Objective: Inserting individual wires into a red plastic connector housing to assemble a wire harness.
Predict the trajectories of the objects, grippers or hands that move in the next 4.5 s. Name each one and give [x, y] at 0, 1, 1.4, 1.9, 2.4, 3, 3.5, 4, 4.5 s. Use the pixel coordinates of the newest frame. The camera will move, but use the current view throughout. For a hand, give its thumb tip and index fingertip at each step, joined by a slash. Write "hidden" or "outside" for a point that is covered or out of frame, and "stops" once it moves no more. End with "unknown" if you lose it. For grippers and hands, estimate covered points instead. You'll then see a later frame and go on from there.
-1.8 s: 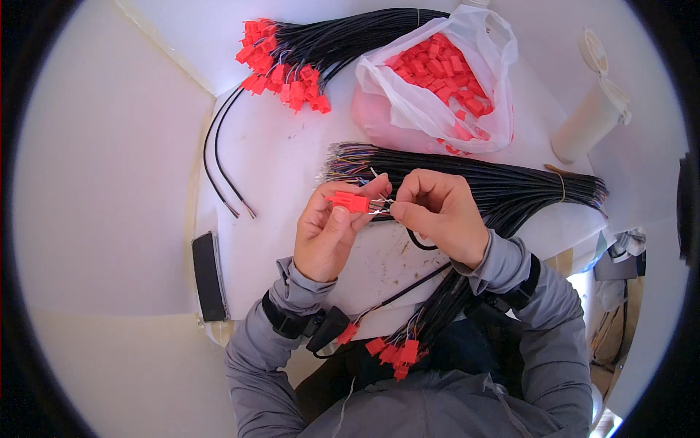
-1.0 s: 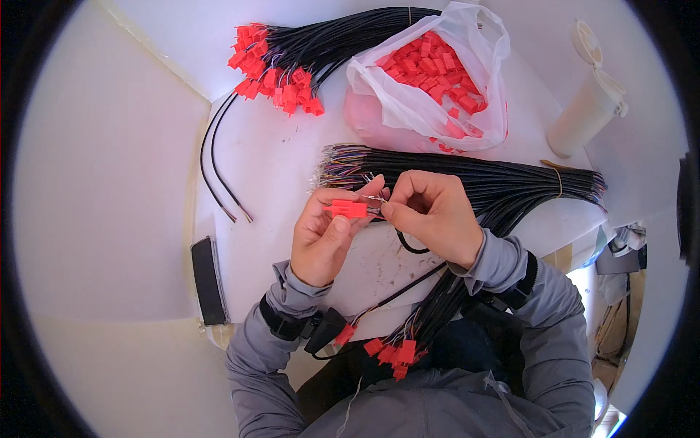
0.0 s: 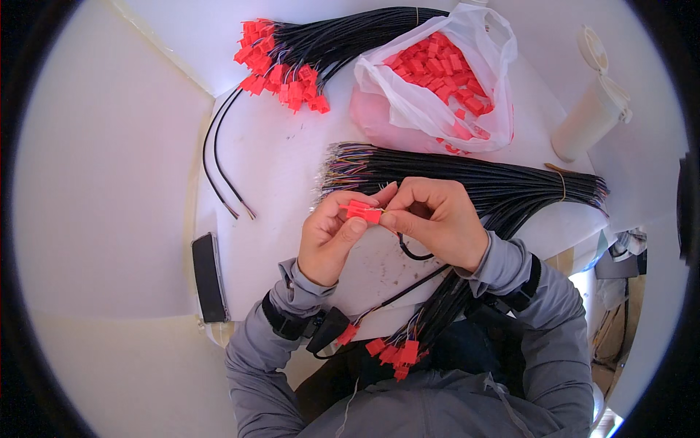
red plastic connector housing: [363, 212] [355, 205] [362, 210] [364, 210] [362, 208] [363, 209] [349, 208] [348, 217] [352, 219]
left hand: [360, 220]/[369, 202] [345, 209]/[366, 189] [353, 215]/[367, 193] [359, 216]/[372, 193] [355, 211]/[374, 186] [355, 211]/[375, 185] [340, 212]/[361, 179] [338, 223]/[356, 189] [340, 225]/[360, 193]
right hand: [388, 216]/[391, 216] [399, 224]/[406, 225] [395, 225]/[405, 229] [390, 227]/[397, 228] [391, 223]/[394, 224] unknown

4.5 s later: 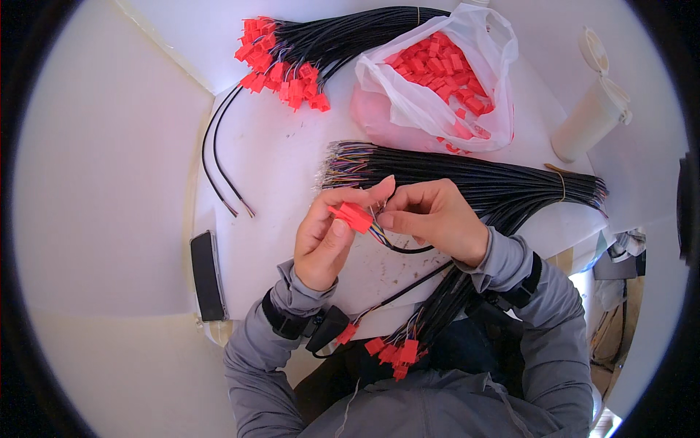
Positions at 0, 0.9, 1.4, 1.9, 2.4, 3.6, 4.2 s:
red plastic connector housing: [353, 217] [343, 226] [328, 222] [329, 222] [334, 222] [350, 198] [355, 201]
left hand: [340, 223]/[361, 190] [336, 218]/[346, 210] [360, 217]/[361, 213] [361, 215]/[357, 213] [364, 216]/[365, 214] [348, 203]/[345, 181] [354, 210]/[348, 183]
right hand: [386, 219]/[385, 221] [382, 220]/[383, 225] [383, 220]/[383, 223] [385, 227]/[390, 219] [377, 229]/[379, 227] [390, 209]/[397, 213] [389, 210]/[394, 216]

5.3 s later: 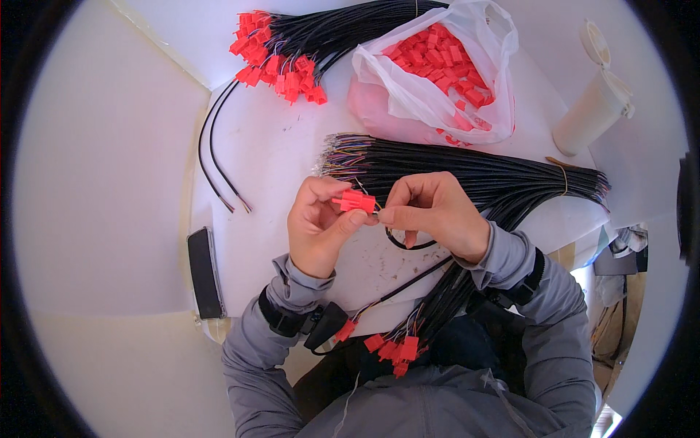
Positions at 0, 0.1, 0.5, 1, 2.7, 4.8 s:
black cable with colored wires: [399, 245] [398, 245] [404, 245] [403, 244] [411, 252] [410, 257]

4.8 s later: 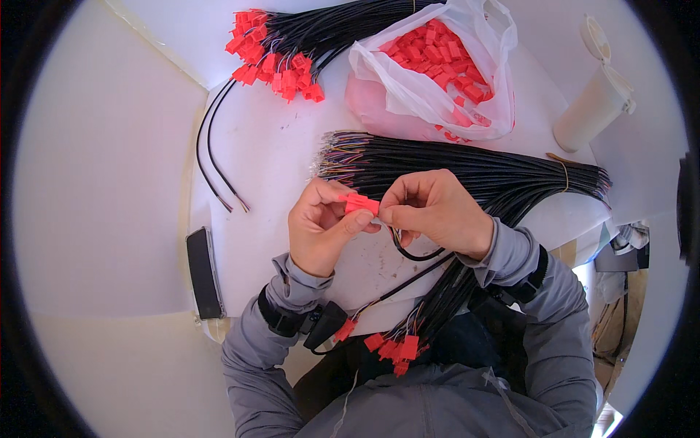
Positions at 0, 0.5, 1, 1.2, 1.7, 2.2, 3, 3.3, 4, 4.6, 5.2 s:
red plastic connector housing: [362, 205] [344, 190] [343, 190] [342, 190] [347, 194] [351, 200] [357, 201] [362, 205] [364, 207] [360, 203] [358, 203]
left hand: [365, 214]/[348, 197] [337, 194]/[338, 175] [334, 193]/[334, 175] [333, 195]/[333, 175] [340, 206]/[339, 175] [347, 211]/[341, 178] [354, 210]/[351, 182] [361, 214]/[352, 188] [366, 216]/[352, 198] [357, 202]/[349, 200] [353, 201]/[344, 201]
right hand: [386, 213]/[387, 217] [388, 205]/[383, 201] [387, 194]/[380, 198] [389, 190]/[381, 201] [392, 193]/[392, 204] [386, 198]/[389, 208] [389, 220]/[388, 230] [386, 220]/[385, 232] [387, 221]/[388, 232] [391, 214]/[397, 210] [391, 215]/[401, 208]

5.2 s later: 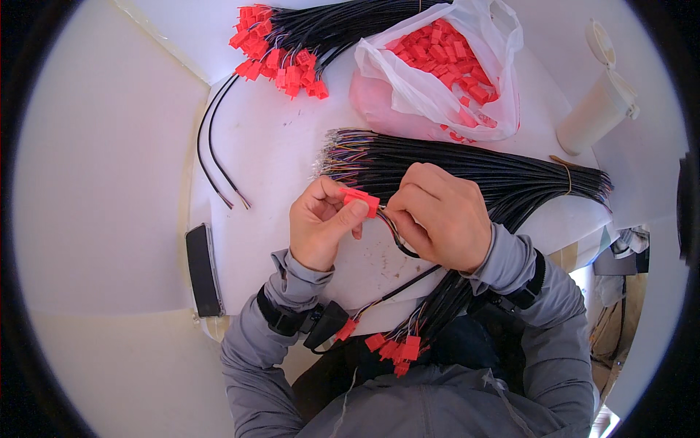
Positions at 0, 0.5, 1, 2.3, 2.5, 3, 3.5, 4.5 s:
red plastic connector housing: [362, 201] [359, 200] [361, 201] [363, 202] [364, 202] [351, 190] [347, 187] [352, 192]
left hand: [358, 200]/[348, 200] [359, 204]/[352, 194] [365, 214]/[348, 197] [366, 213]/[352, 191] [368, 215]/[354, 192] [348, 199]/[344, 172] [340, 197]/[343, 168] [348, 200]/[349, 174]
right hand: [396, 214]/[407, 207] [401, 214]/[407, 204] [403, 212]/[413, 206] [400, 218]/[404, 211] [400, 218]/[406, 211] [390, 210]/[388, 202] [395, 214]/[379, 207] [396, 212]/[395, 224]

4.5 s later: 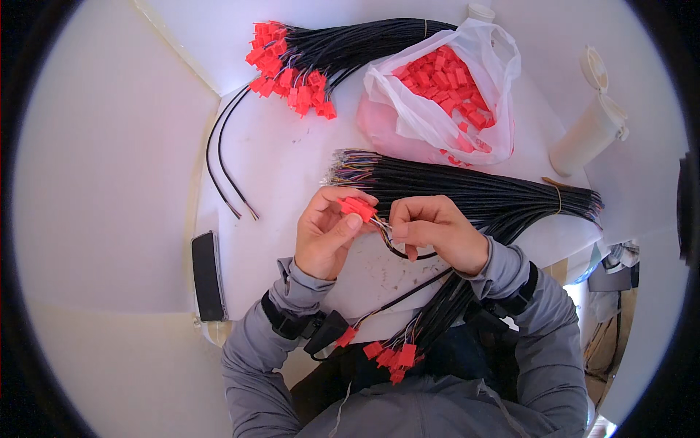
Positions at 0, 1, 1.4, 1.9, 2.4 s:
red plastic connector housing: [358, 209] [370, 221] [373, 224] [367, 217] [366, 218]
left hand: [354, 216]/[355, 192] [371, 234]/[367, 203] [378, 235]/[367, 212] [367, 224]/[364, 201] [365, 226]/[362, 202]

